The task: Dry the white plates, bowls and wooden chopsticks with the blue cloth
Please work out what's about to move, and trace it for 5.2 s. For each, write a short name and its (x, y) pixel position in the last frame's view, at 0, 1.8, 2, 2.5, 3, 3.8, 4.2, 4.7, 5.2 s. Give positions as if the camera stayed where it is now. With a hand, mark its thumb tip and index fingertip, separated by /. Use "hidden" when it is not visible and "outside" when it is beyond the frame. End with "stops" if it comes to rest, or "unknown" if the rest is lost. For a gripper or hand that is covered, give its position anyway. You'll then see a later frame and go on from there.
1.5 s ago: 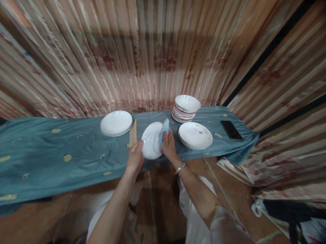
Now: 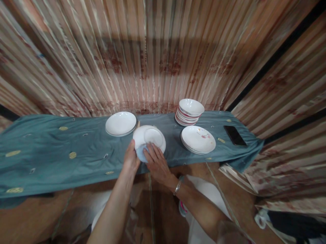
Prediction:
blue cloth: (142, 152) (167, 129) (167, 132) (160, 139) (153, 152) (174, 146) (184, 153) (194, 146) (219, 143)
white plate: (150, 142) (157, 144) (155, 143) (146, 145) (143, 140) (162, 141) (168, 148) (175, 140) (196, 139)
left hand: (134, 139)/(137, 136) (149, 145)/(150, 151) (147, 144)/(148, 147) (134, 139)/(135, 140) (129, 136)/(132, 136) (157, 146)/(157, 154) (176, 159)/(178, 157) (183, 160)/(182, 152) (182, 146)/(178, 138)
right hand: (148, 161)/(145, 150) (162, 137)/(164, 127) (167, 135)/(164, 131) (163, 140)/(160, 136) (154, 152)/(153, 148) (177, 135)/(168, 144) (180, 141)/(178, 148) (191, 143)/(189, 146) (216, 140)/(216, 146)

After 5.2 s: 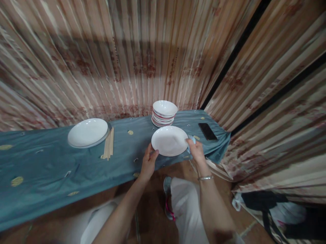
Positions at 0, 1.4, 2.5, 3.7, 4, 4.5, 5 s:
blue cloth: (192, 142) (199, 138) (126, 153) hidden (121, 137) (139, 140) (132, 152)
white plate: (88, 132) (88, 132) (88, 132) (88, 137) (95, 138) (108, 146) (124, 154)
left hand: (157, 150)/(154, 142) (164, 146)/(158, 138) (105, 150)/(107, 146) (86, 151)/(92, 148) (87, 150)/(89, 149) (100, 161)/(100, 155) (114, 164)/(117, 161)
right hand: (188, 140)/(189, 145) (195, 138)/(197, 139) (124, 153)/(123, 154) unknown

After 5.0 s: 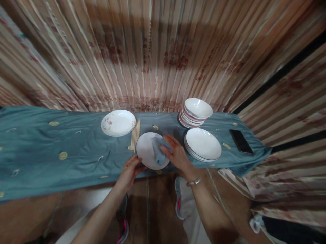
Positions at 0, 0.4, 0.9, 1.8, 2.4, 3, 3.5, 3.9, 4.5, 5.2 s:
blue cloth: (160, 149) (162, 147) (150, 160) (155, 139) (160, 158) (151, 152) (155, 143) (163, 143) (163, 159) (152, 164)
left hand: (143, 159)/(144, 155) (142, 153)/(143, 151) (143, 153)/(138, 144) (147, 157)/(141, 143) (147, 155)/(141, 143) (149, 157)/(143, 143) (149, 159)/(143, 143) (150, 159)/(143, 143) (149, 158)/(142, 142) (149, 156)/(143, 142)
right hand: (161, 149)/(161, 138) (162, 155)/(156, 151) (149, 159)/(143, 157) (156, 142)/(153, 136) (162, 159)/(158, 155) (151, 153)/(150, 149) (157, 143)/(155, 137) (166, 147)/(161, 142) (167, 158)/(162, 155) (154, 163)/(147, 159)

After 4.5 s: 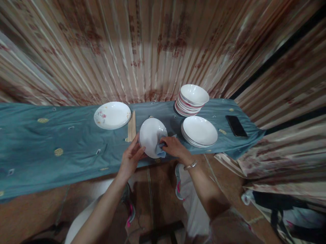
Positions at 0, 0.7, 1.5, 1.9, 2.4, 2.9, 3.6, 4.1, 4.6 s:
blue cloth: (161, 148) (150, 153) (147, 130) (155, 126) (159, 133) (160, 140) (145, 148) (138, 140) (139, 152)
left hand: (146, 147)/(138, 133) (145, 146)/(139, 133) (147, 149)/(142, 134) (147, 149)/(141, 134) (143, 148)/(137, 136) (140, 145)/(134, 134) (141, 144)/(136, 133) (137, 143)/(139, 138) unknown
right hand: (164, 147)/(159, 144) (151, 153)/(144, 149) (150, 128)/(144, 120) (159, 124)/(157, 119) (163, 132)/(164, 129) (164, 139)/(161, 139) (149, 148)/(145, 145) (140, 136)/(136, 135) (140, 150)/(138, 146)

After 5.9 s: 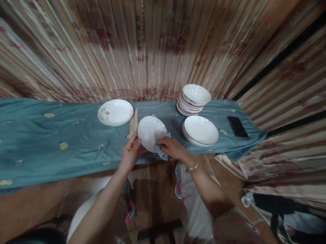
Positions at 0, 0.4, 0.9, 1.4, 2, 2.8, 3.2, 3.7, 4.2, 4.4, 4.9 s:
blue cloth: (162, 149) (148, 144) (154, 128) (160, 136) (149, 151) (157, 145) (172, 120) (149, 115) (147, 120) (151, 120) (154, 120)
white plate: (152, 134) (155, 135) (155, 136) (154, 137) (155, 136) (156, 134) (154, 130) (152, 124) (153, 127) (149, 127) (144, 128)
left hand: (143, 139)/(138, 130) (143, 140)/(139, 132) (145, 142)/(140, 132) (145, 141)/(140, 132) (144, 140)/(139, 131) (149, 142)/(151, 135) (150, 136)/(149, 139) (137, 126)/(138, 128) (136, 126)/(139, 127) (135, 125)/(139, 126) (129, 125)/(134, 126)
right hand: (162, 147)/(155, 146) (150, 147)/(139, 142) (148, 135)/(146, 124) (157, 141)/(156, 136) (150, 156)/(149, 151) (162, 145)/(155, 142) (174, 125)/(173, 118) (144, 137)/(137, 123) (143, 130)/(141, 116) (148, 127)/(147, 113) (159, 121)/(158, 110)

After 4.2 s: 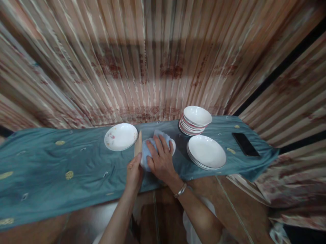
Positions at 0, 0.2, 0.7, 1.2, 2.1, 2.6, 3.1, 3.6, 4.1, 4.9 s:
blue cloth: (152, 146) (156, 146) (159, 145) (159, 150) (171, 142) (161, 141) (140, 144) (150, 141) (156, 147) (155, 151)
white plate: (158, 153) (154, 153) (150, 153) (148, 151) (156, 147) (153, 150) (154, 146) (147, 149) (145, 149) (141, 146)
left hand: (142, 154)/(145, 153) (141, 153)/(144, 152) (135, 152)/(140, 151) (131, 153)/(135, 150) (138, 150)/(141, 151) (142, 150)/(144, 151) (138, 150)/(139, 149) (136, 149)/(137, 148) (131, 151)/(134, 148) (125, 152)/(127, 145)
right hand: (148, 156)/(146, 142) (154, 153)/(152, 139) (164, 146)/(162, 134) (166, 147)/(165, 138) (174, 137)/(168, 135) (163, 138)/(156, 132) (139, 151)/(136, 140) (153, 141)/(152, 130) (158, 147)/(161, 135) (151, 165)/(153, 150)

